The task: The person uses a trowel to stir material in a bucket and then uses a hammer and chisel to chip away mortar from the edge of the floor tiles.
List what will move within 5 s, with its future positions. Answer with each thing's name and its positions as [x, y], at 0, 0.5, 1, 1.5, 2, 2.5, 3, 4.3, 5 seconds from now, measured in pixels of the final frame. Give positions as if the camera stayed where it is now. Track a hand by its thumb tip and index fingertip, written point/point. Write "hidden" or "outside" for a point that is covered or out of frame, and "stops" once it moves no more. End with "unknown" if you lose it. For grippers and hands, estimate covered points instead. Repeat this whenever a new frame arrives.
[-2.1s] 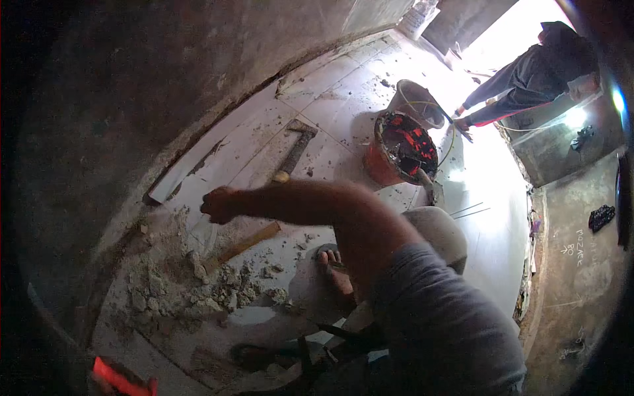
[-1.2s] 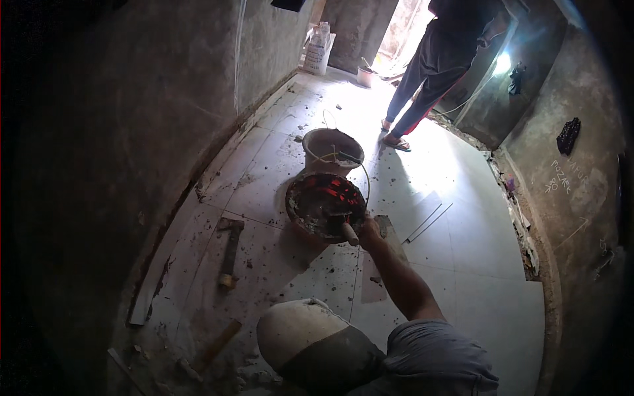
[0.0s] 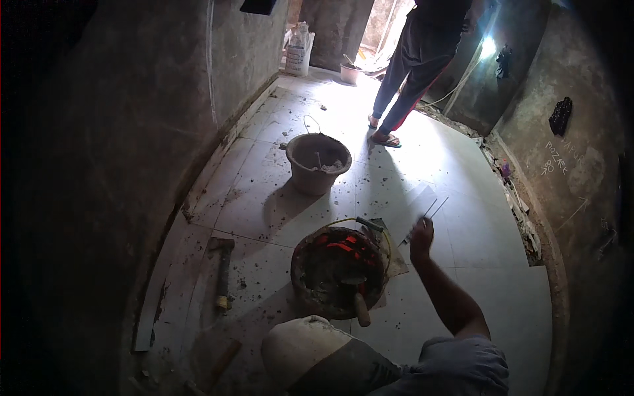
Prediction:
gray bucket: [318, 162] [318, 162] [319, 164] [325, 194] stops
wooden-handled trowel: [360, 300] [360, 300] [360, 300] [360, 300] [360, 293] [382, 269] [414, 314] [339, 197] [348, 188]
chisel with orange grip: outside outside outside outside [179, 369] [172, 386] [175, 381] [170, 389] [174, 386]
left hand: outside outside outside outside [175, 366]/[183, 366] [164, 382]/[169, 376] [166, 378]/[172, 375] [165, 386]/[169, 388] [170, 382]/[175, 388]
right hand: [420, 222]/[415, 222] [345, 167]/[350, 170] [321, 153]/[319, 157] [367, 180]/[365, 187] [357, 300]/[364, 285] [385, 281]/[389, 288] [422, 318]/[423, 328] [341, 199]/[343, 194] [364, 183]/[357, 184]

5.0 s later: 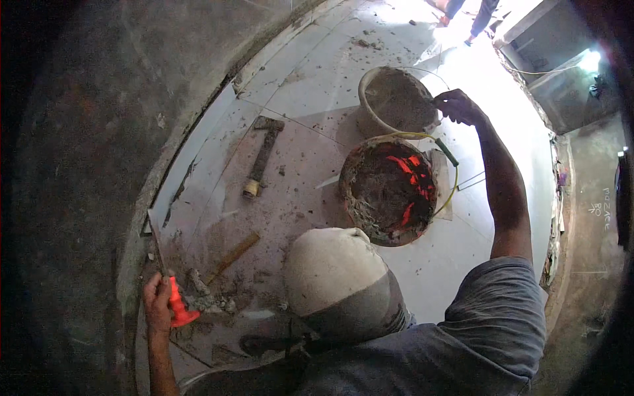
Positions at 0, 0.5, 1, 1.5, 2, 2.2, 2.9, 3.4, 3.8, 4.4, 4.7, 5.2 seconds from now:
wooden-handled trowel: [424, 105] [432, 172] [428, 188] [405, 191] [409, 188] [411, 182] [419, 202] [403, 222] [410, 188] [418, 184] [452, 119] [426, 105]
chisel with orange grip: [170, 283] [166, 274] [160, 279] [164, 277] [167, 270] [171, 265] [168, 270] [170, 268] [171, 267] [165, 272] [173, 272] [167, 277]
left hand: [167, 278]/[171, 285] [159, 271]/[168, 267] [155, 281]/[164, 276] [159, 273]/[168, 269] [164, 268]/[173, 264] [164, 262]/[175, 259] [162, 269]/[172, 264] [163, 266]/[174, 263] [162, 265]/[174, 261] [160, 271]/[171, 269] [166, 270]/[176, 272] [158, 284]/[164, 286]
right hand: [444, 107]/[436, 105] [456, 185]/[451, 183] [433, 194]/[437, 191] [407, 186]/[404, 174] [408, 184]/[409, 176] [412, 172]/[414, 169] [430, 218]/[433, 210] [403, 226]/[406, 233] [414, 197]/[418, 194] [429, 197]/[434, 192] [468, 140]/[468, 144] [419, 110]/[421, 106]

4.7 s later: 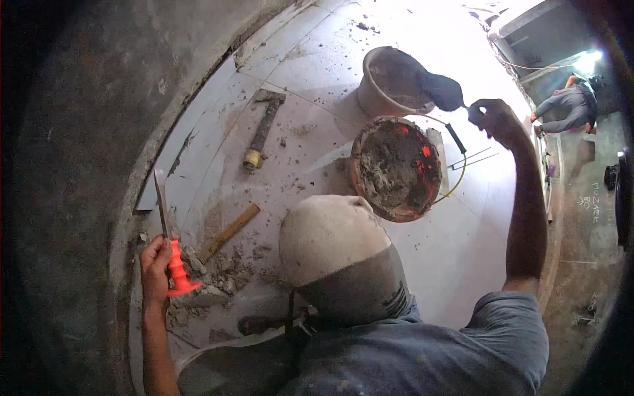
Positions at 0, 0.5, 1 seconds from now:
wooden-handled trowel: [453, 98] [423, 87] [403, 93]
chisel with orange grip: [172, 245] [165, 252] [162, 261]
left hand: [165, 242]/[176, 244] [155, 260]/[161, 262] [157, 258]/[165, 262]
right hand: [470, 116]/[469, 120] [417, 92]/[419, 89] [404, 96]/[405, 91]

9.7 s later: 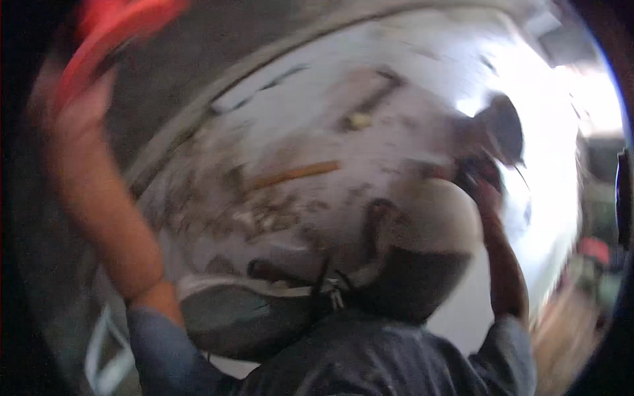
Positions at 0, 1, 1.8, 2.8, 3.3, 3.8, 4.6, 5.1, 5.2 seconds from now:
chisel with orange grip: [109, 40] [284, 285] outside outside outside outside hidden hidden [71, 349]
right hand: [471, 183]/[471, 178] [497, 220]/[491, 200] outside unknown

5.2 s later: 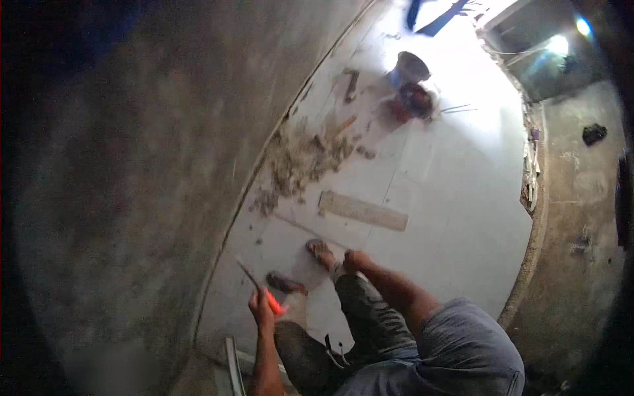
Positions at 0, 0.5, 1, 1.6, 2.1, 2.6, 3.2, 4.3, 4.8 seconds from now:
chisel with orange grip: [266, 294] [260, 241] [276, 213] [268, 221] [263, 235] [280, 194] [293, 171] [293, 154] [294, 154]
wooden-handled ball-peen hammer: [340, 130] [340, 130] [340, 130] [340, 130] [354, 131] [339, 150] [318, 171] [334, 203] [322, 204]
left hand: [265, 289]/[266, 293] [259, 240]/[262, 242] [275, 213]/[278, 214] [266, 219]/[269, 220] [263, 234]/[265, 236] [280, 190]/[284, 193] [287, 161]/[296, 167] [286, 147]/[292, 148] [287, 145]/[293, 148]
right hand: [345, 262]/[348, 259] [290, 209]/[289, 205] [295, 201]/[285, 192] [331, 166]/[334, 163] [346, 130]/[346, 124] [337, 143]/[337, 143] [310, 176]/[310, 172] [333, 200]/[331, 200] [316, 201]/[318, 203]

